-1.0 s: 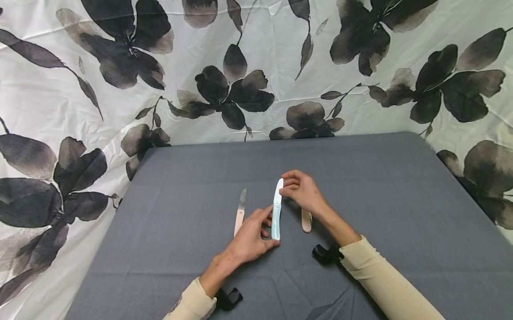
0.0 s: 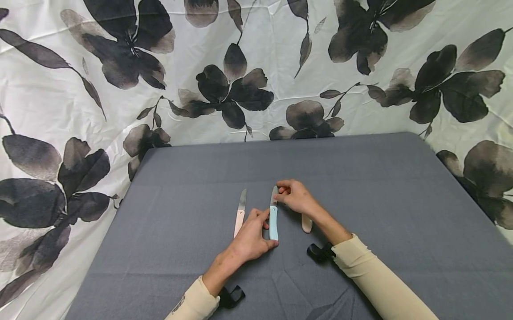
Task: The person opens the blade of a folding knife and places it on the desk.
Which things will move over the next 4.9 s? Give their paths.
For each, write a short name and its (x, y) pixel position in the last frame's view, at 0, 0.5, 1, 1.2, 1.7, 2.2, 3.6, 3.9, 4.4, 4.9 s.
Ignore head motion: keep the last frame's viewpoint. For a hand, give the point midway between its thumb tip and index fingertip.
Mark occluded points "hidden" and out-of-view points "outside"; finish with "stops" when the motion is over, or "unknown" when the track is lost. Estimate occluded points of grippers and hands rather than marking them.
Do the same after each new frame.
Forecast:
light blue folding knife: (273, 212) (269, 209) (276, 201) stops
pink folding knife: (307, 219) (307, 219) (307, 219) (307, 219) (307, 219) (307, 212) (308, 200) stops
left hand: (280, 226) (283, 219) (298, 214) (303, 215) (313, 219) (316, 225) (316, 206) (316, 205) (311, 191) (311, 191)
right hand: (282, 190) (289, 186) (309, 184) (314, 186) (317, 194) (315, 199) (316, 190) stops

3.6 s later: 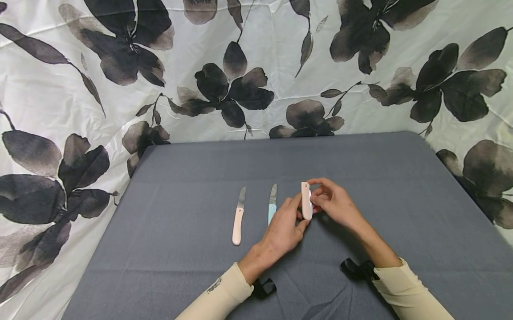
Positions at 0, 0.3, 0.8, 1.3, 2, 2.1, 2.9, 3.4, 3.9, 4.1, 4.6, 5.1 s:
left hand: (314, 207) (315, 205) (310, 192) (310, 192) (307, 200) (307, 200) (306, 199) (306, 200) (306, 202) stops
right hand: (315, 190) (315, 190) (315, 186) (314, 188) (314, 196) (315, 196) (315, 202) (318, 202) stops

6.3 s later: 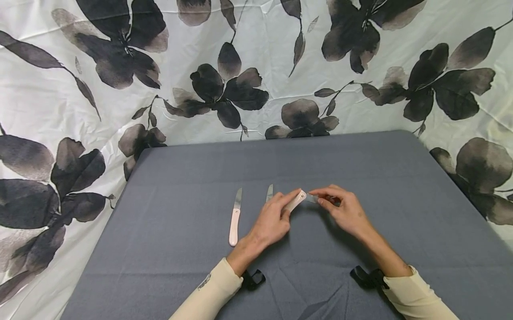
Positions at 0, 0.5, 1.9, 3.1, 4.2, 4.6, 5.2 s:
pink folding knife: (300, 197) (300, 198) (301, 203) (302, 210) (311, 201) (310, 204) (311, 208)
left hand: (301, 201) (300, 201) (298, 207) (298, 211) (316, 217) (317, 220) (320, 222)
right hand: (319, 197) (319, 197) (320, 201) (320, 204) (324, 176) (322, 180) (318, 186)

